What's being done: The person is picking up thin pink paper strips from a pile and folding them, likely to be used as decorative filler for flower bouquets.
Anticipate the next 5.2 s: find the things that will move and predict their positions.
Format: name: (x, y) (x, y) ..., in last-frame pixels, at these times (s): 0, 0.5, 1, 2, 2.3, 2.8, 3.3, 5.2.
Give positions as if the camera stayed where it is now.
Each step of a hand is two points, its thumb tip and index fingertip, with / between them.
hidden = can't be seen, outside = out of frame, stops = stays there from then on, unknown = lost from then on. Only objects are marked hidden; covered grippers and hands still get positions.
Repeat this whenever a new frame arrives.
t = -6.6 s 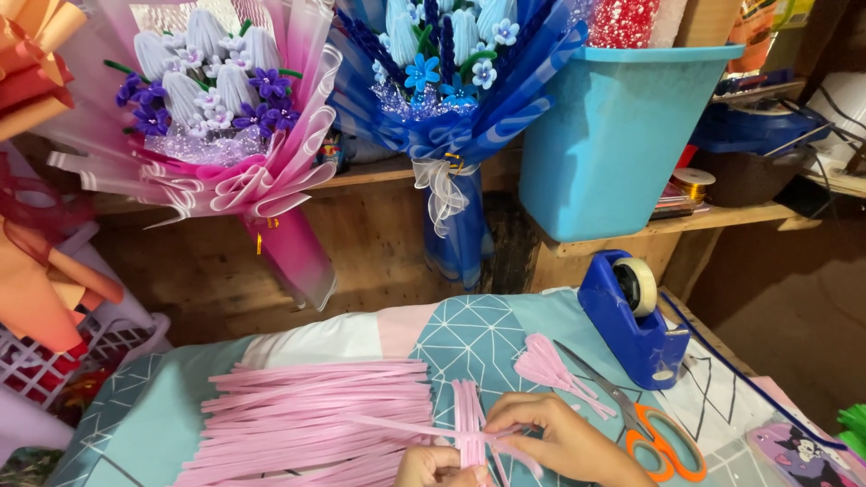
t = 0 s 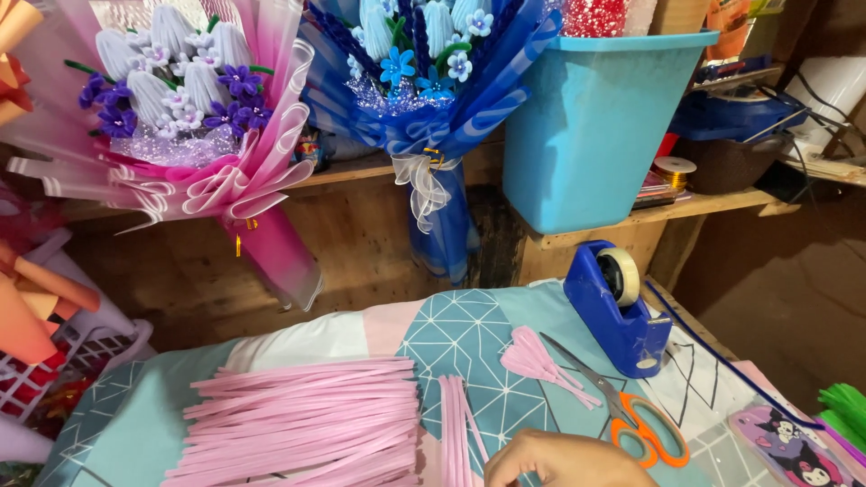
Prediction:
woven pink strip petal: hidden hidden (428, 458) (402, 455) (401, 456) (403, 458) (425, 411) hidden

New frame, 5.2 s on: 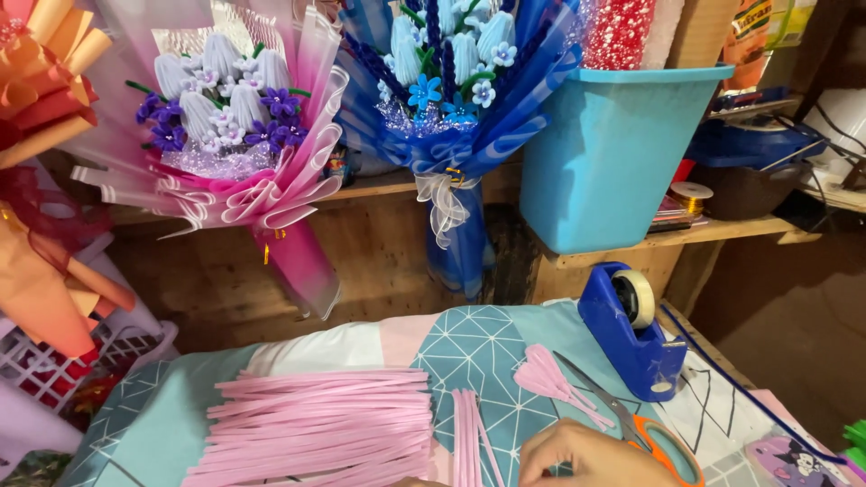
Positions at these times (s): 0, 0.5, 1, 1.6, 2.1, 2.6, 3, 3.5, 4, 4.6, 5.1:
woven pink strip petal: hidden (438, 438) (450, 442) (445, 452) (452, 463) (464, 478) (476, 477) (459, 463) (458, 463) (455, 450) (472, 442)
right hand: outside (455, 473)/(461, 477) (465, 454)/(464, 456) (461, 466)/(454, 469) (465, 470)/(461, 469) (467, 467)/(469, 469) (475, 466)/(482, 477) (464, 458)/(463, 458) (470, 464)/(466, 452) (468, 451)/(470, 441) (482, 470)/(480, 463)

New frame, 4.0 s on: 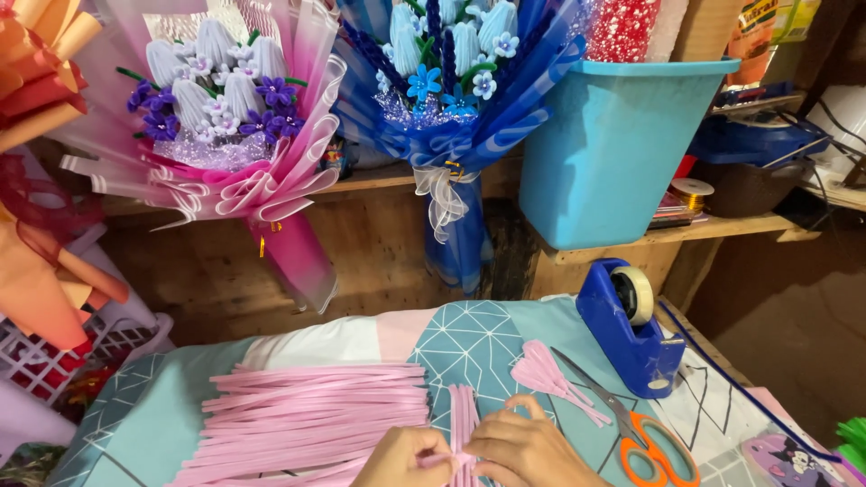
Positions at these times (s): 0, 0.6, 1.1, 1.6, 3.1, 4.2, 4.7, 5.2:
woven pink strip petal: (456, 463) (453, 450) (470, 442) (463, 391) (537, 368) stops
short pink strip: hidden hidden hidden hidden (481, 435) (473, 407) (465, 401) (453, 409)
left hand: (457, 463)/(441, 475) (450, 456)/(439, 466) (470, 449)/(472, 436) (481, 409)/(475, 423) (416, 411)/(416, 392) (476, 421)/(470, 431) (466, 399)/(467, 405) (441, 391)/(444, 383)
right hand: (468, 465)/(464, 452) (466, 451)/(468, 441) (480, 469)/(478, 462) (477, 438)/(475, 441) unknown

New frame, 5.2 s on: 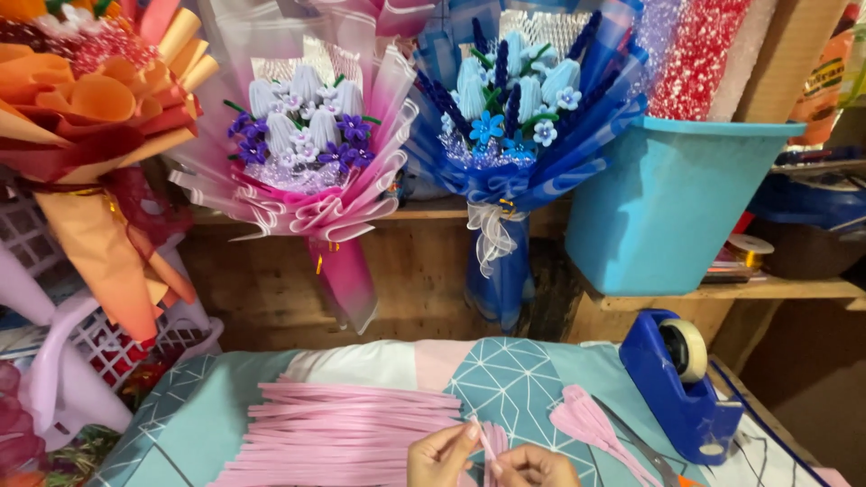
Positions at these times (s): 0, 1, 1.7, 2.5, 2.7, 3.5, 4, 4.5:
short pink strip: (487, 448) (533, 439) (563, 425) (618, 398) (635, 415) (527, 481) outside (500, 480)
long pink strip: hidden hidden (329, 439) (390, 387) (491, 445) outside outside outside
left hand: (475, 427)/(478, 420) (412, 409)/(418, 399) (330, 449)/(326, 449) (381, 400)/(388, 408) (476, 448)/(473, 464) outside outside outside
right hand: (492, 461)/(491, 468) (531, 435)/(526, 445) (571, 408)/(557, 412) (632, 398)/(620, 384) (650, 407)/(634, 403) (522, 471)/outside outside (513, 479)/(504, 473)

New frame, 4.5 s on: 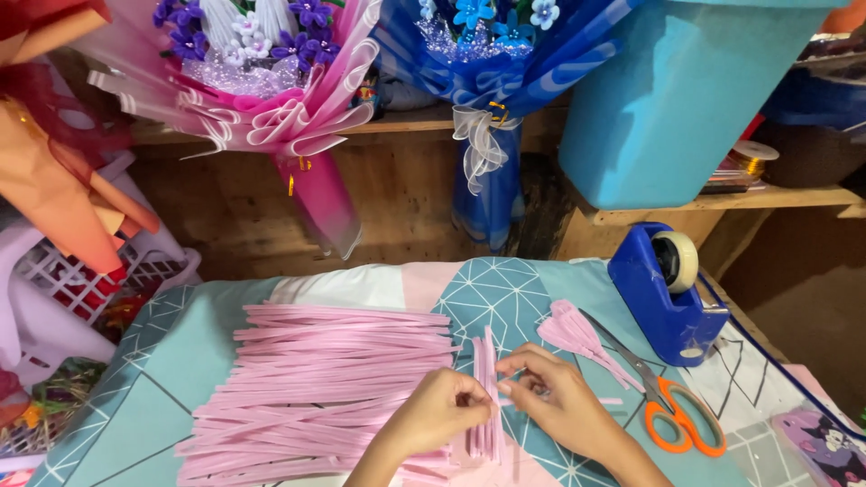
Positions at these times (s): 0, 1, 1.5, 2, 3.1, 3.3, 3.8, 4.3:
short pink strip: (491, 388) (488, 395) (491, 387) (492, 400) (458, 351) (431, 329) (447, 344) (506, 387)
long pink strip: (498, 402) (484, 389) (488, 389) (492, 400) (427, 349) (411, 322) (423, 328) (460, 385)
few short pink strips: (484, 381) (484, 381) (484, 381) (484, 381) (484, 381) (484, 381) (499, 368) (518, 362)
left hand: (491, 410)/(493, 420) (477, 400)/(484, 407) (479, 402)/(481, 404) (485, 405)/(483, 410) (463, 367)/(474, 360) (435, 333)/(443, 319) (452, 341)/(457, 329) (517, 401)/(528, 402)
right hand: (504, 388)/(495, 382) (496, 410)/(480, 389) (499, 392)/(495, 384) (494, 409)/(491, 403) (547, 344)/(540, 344) (497, 373)/(503, 387) (510, 371)/(503, 379) (523, 364)/(535, 370)

